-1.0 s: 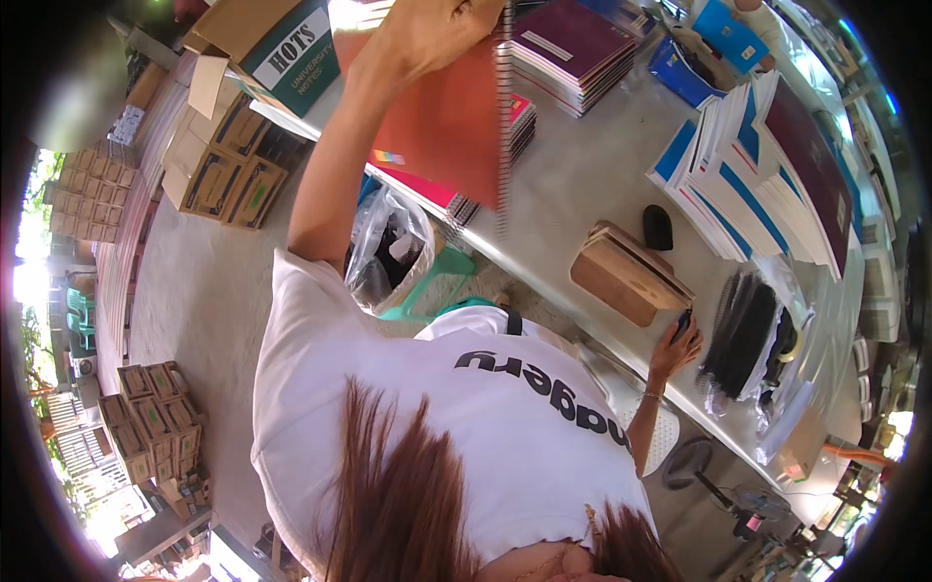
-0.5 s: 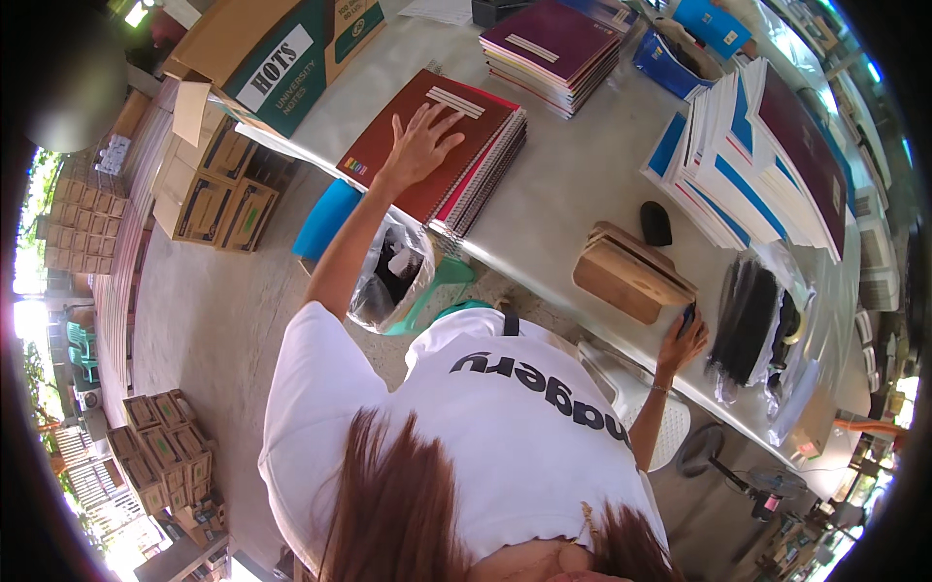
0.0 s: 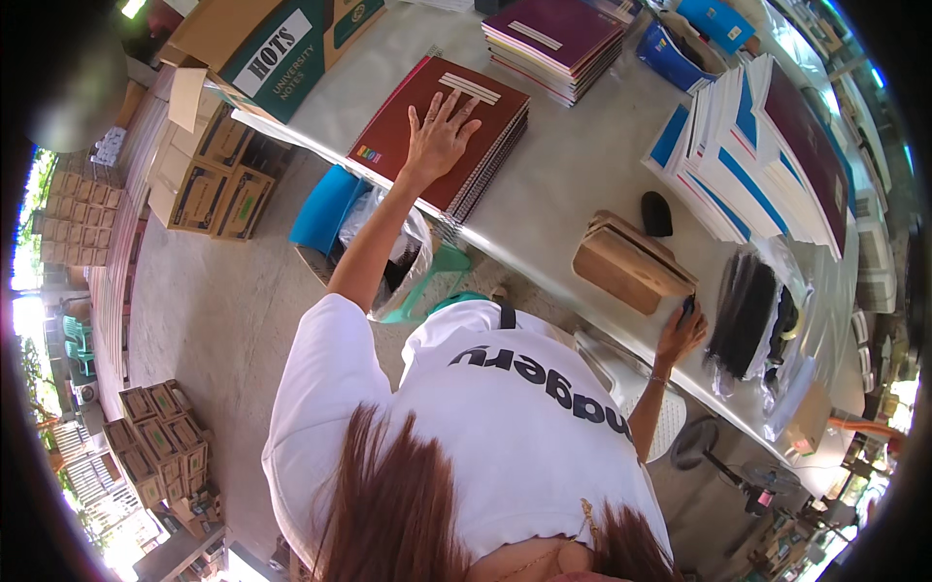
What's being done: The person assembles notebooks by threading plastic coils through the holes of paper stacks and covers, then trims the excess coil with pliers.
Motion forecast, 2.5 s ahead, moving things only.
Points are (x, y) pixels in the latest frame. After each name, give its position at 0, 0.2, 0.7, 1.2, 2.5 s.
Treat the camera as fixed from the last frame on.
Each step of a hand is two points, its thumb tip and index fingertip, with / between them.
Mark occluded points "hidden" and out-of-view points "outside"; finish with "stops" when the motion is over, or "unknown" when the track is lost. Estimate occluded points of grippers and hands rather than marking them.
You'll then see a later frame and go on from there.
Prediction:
unbound notebook bundle with maroon and orange covers: (804, 150) (804, 150) (804, 150) (787, 133) (776, 118)
left hand: (478, 125)/(475, 99) (474, 122)/(469, 96) (532, 98)/(532, 67) (828, 249)/(840, 215) (754, 92)/(725, 63)
right hand: (680, 306)/(698, 300) (679, 306)/(697, 300) (672, 307)/(692, 300) (666, 304)/(686, 295) (820, 184)/(813, 177)

